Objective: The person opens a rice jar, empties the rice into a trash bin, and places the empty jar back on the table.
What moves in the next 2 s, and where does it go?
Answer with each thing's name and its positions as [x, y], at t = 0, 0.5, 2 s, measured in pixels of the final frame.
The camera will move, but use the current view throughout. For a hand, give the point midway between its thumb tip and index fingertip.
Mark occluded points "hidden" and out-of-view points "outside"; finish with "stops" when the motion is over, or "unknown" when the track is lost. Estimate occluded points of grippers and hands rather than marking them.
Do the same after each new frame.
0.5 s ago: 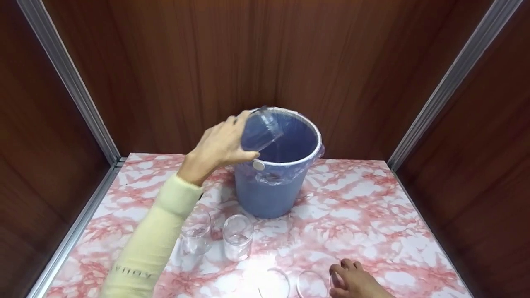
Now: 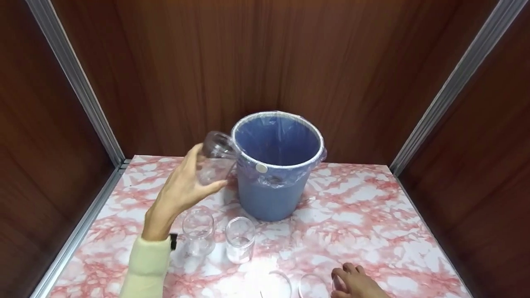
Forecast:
clear plastic rice jar: [217, 158] [194, 192] [214, 270]
left hand: [219, 161] [197, 192] [216, 271]

